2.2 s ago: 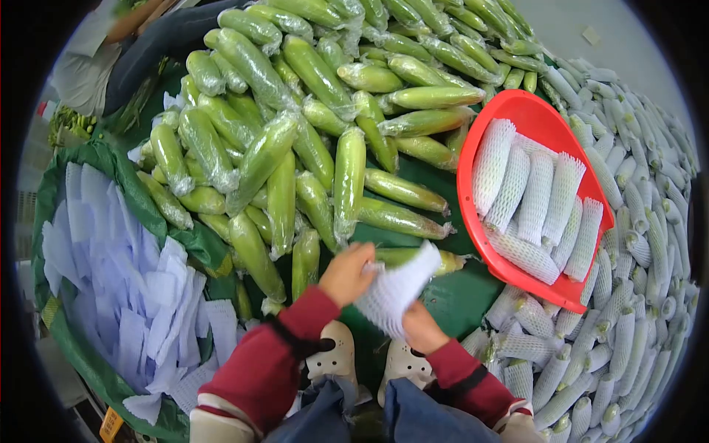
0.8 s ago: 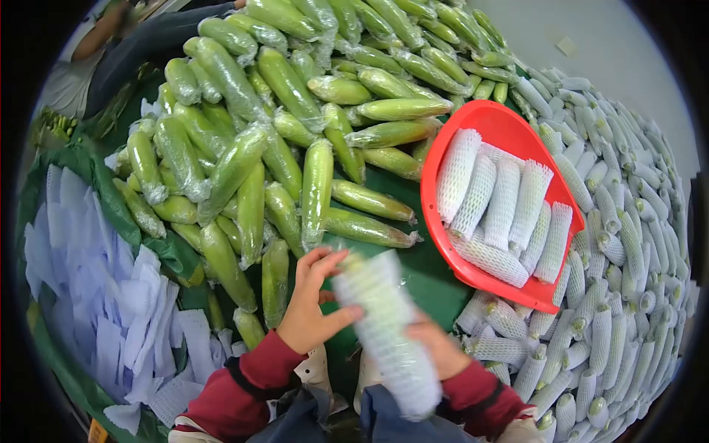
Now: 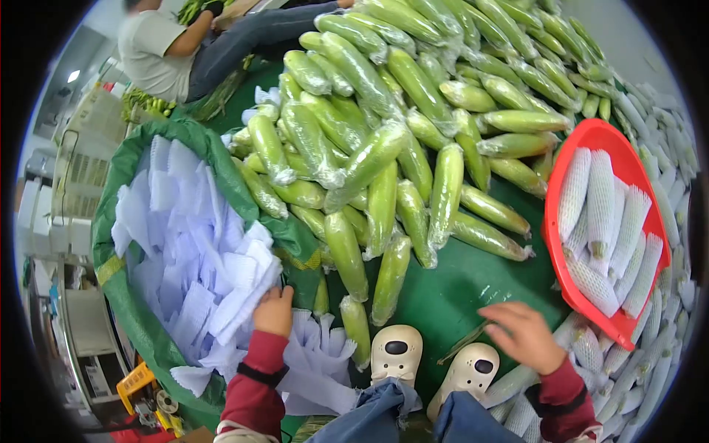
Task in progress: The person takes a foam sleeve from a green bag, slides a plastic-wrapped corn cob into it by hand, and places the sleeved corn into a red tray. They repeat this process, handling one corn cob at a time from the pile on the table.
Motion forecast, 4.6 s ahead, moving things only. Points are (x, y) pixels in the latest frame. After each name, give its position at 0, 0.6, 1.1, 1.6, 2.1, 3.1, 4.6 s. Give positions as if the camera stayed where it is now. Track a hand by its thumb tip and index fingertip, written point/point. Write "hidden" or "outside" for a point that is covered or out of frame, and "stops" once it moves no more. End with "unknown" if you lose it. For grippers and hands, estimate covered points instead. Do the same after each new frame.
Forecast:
white foam net sleeve: hidden (433, 367) (456, 360) (455, 369) (411, 312) (423, 312) (638, 272)
plastic-wrapped corn cob: (390, 278) (390, 278) (390, 278) (390, 278) (390, 278) (435, 303) (639, 272)
left hand: (290, 304)/(289, 292) (422, 295)/(414, 297) (427, 326)/(427, 322) (438, 334)/(431, 324) (390, 314)/(388, 312) (422, 281)/(431, 278) (355, 322)/(353, 289)
right hand: (491, 334)/(486, 311) (425, 328)/(419, 317) (442, 322)/(435, 301) (442, 322)/(435, 312) (419, 325)/(411, 318) (455, 286)/(449, 284) (639, 282)/(661, 248)

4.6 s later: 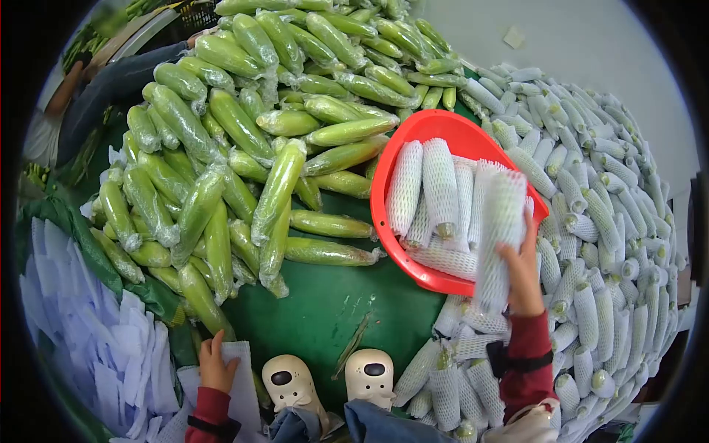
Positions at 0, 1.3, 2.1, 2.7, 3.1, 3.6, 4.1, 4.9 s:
white foam net sleeve: (500, 238) (502, 221) stops
plastic-wrapped corn cob: (500, 238) (502, 221) stops
white foam net sleeve: (236, 382) (326, 306) (291, 333) (345, 347) (288, 333) (316, 347) (440, 307) (524, 227)
plastic-wrapped corn cob: (275, 238) (275, 238) (275, 238) (287, 294) (295, 331) (313, 350) (441, 300) (524, 227)
left hand: (235, 365)/(220, 334) (254, 299)/(258, 301) (285, 319)/(281, 313) (306, 319)/(312, 315) (288, 312)/(294, 318) (284, 317)/(295, 314) (146, 352)/(143, 342) (312, 330)/(310, 322)
right hand: (499, 248)/(521, 208) (307, 301)/(304, 312) (293, 296)/(296, 294) (331, 298)/(315, 295) (312, 304)/(311, 315) (310, 300)/(304, 300) (467, 312)/(432, 284) (317, 338)/(307, 317)

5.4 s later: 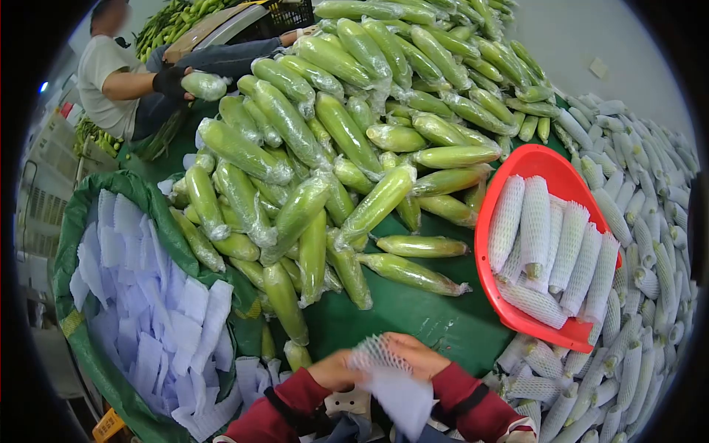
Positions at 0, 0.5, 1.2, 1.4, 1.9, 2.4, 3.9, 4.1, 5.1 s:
white foam net sleeve: (393, 382) (380, 351) (406, 360) (513, 331) (540, 303) stops
plastic-wrapped corn cob: (349, 271) (370, 350) (403, 354) (512, 325) (538, 302) stops
white foam net sleeve: hidden hidden hidden hidden hidden hidden (341, 371) (283, 295) (370, 323)
plastic-wrapped corn cob: (285, 302) (285, 302) (285, 302) (285, 302) (285, 302) (285, 302) (285, 302) (301, 309) (374, 334)
left hand: (367, 378)/(379, 363) (354, 338)/(358, 325) (381, 333)/(374, 301) (372, 351)/(373, 319) (267, 352)/(259, 332) (223, 305)/(217, 278) (305, 358)/(310, 340) (270, 297)/(270, 291) (350, 316)/(350, 304)
right hand: (389, 340)/(378, 338) (384, 341)/(374, 331) (419, 339)/(385, 345) (514, 365)/(526, 307) (509, 334)/(509, 316) (348, 355)/(339, 337) (320, 333)/(317, 335) (301, 298)/(301, 283) (380, 305)/(379, 304)

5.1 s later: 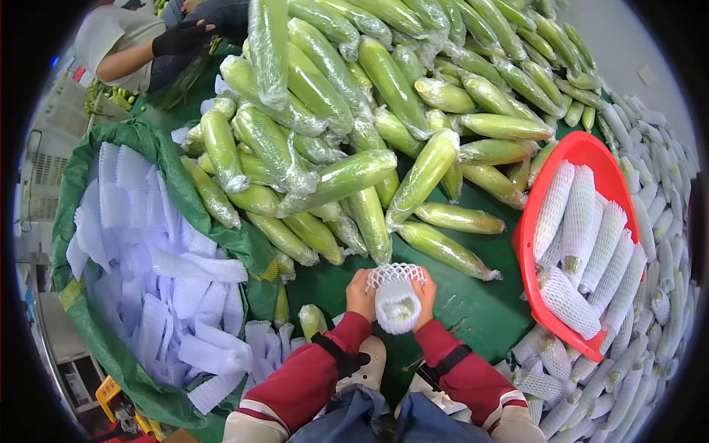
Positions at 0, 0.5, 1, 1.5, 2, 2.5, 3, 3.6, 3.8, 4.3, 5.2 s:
white foam net sleeve: (397, 297) (351, 287) (416, 359) (620, 182) (614, 188) stops
plastic-wrapped corn cob: (398, 307) (355, 290) (418, 365) (620, 182) (614, 188) stops
white foam net sleeve: (342, 329) (342, 329) (342, 329) (408, 297) (447, 363) (424, 329) (426, 321) (415, 333) (399, 354) (593, 281) (592, 282)
plastic-wrapped corn cob: (371, 224) (371, 224) (371, 224) (371, 224) (371, 224) (371, 224) (409, 301) (415, 333) (392, 347) (587, 276) (588, 278)
white foam net sleeve: hidden hidden hidden hidden hidden hidden hidden hidden hidden (218, 227) (443, 361)
left hand: (374, 285)/(376, 272) (360, 282)/(377, 272) (400, 329)/(400, 307) (395, 312)/(415, 292) (452, 311)/(438, 306) (387, 316)/(397, 301) (388, 309)/(397, 292) (386, 299)/(391, 292) (312, 297)/(316, 274) (204, 250)/(198, 220) (422, 307)/(416, 308)
right hand: (410, 277)/(408, 276) (402, 287)/(401, 289) (440, 332)/(407, 332) (627, 219)/(639, 180) (443, 330)/(443, 290) (405, 322)/(390, 311) (413, 314)/(421, 303) (417, 290)/(408, 286) (402, 341)/(377, 351) (583, 305)/(604, 264) (445, 318)/(428, 324)

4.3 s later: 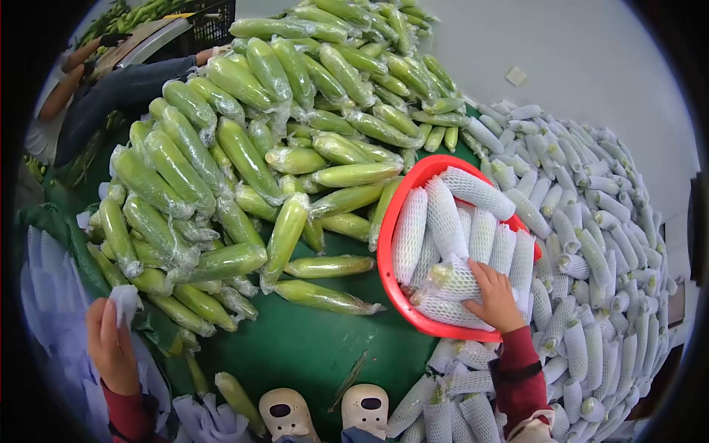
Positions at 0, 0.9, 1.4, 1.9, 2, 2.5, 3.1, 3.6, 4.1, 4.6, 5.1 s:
white foam net sleeve: (124, 306) (341, 391) (343, 338) (323, 388) (333, 374) (323, 342) (326, 375) (424, 339) (488, 208) stops
plastic-wrapped corn cob: (325, 297) (325, 297) (325, 297) (319, 363) (330, 374) (323, 345) (330, 380) (421, 318) (484, 204) (480, 208) (480, 208)
white foam net sleeve: hidden hidden hidden hidden hidden hidden hidden hidden (199, 355) (332, 403) (338, 367)
left hand: (118, 326)/(109, 300) (304, 349)/(300, 351) (319, 341)/(315, 331) (315, 374)/(315, 348) (309, 368)/(314, 350) (304, 334)/(311, 332) (288, 341)/(297, 338) (202, 410)/(202, 402) (178, 335)/(182, 317) (301, 357)/(295, 353) (321, 333)/(319, 336)
right hand: (469, 304)/(474, 263) (332, 354)/(319, 363) (363, 317)/(366, 297) (347, 365)/(341, 363) (340, 360)/(337, 356) (334, 325)/(326, 326) (318, 337)/(318, 325) (442, 362)/(432, 312) (482, 225)/(484, 190) (322, 370)/(311, 357) (333, 330)/(323, 323)

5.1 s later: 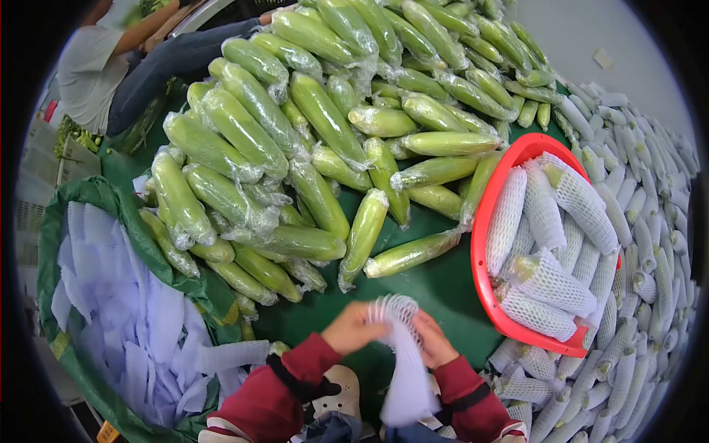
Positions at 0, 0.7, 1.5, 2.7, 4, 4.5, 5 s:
white foam net sleeve: (404, 360) (386, 368) (532, 294) (525, 212) stops
plastic-wrapped corn cob: (413, 253) (395, 341) (531, 296) (523, 216) stops
white foam net sleeve: hidden hidden hidden (368, 367) (368, 356) (367, 368) (579, 243)
plastic-wrapped corn cob: (294, 243) (294, 243) (294, 243) (294, 243) (364, 348) (367, 367) (579, 243)
left hand: (395, 324)/(392, 326) (379, 322)/(382, 326) (362, 337)/(367, 313) (345, 380)/(364, 364) (338, 326)/(345, 320) (342, 320)/(350, 308) (330, 385)/(336, 373)
right hand: (408, 318)/(398, 308) (415, 331)/(401, 333) (559, 334)/(551, 252) (354, 317)/(336, 317) (377, 326)/(374, 327) (374, 326)/(375, 303) (567, 256)/(588, 221)

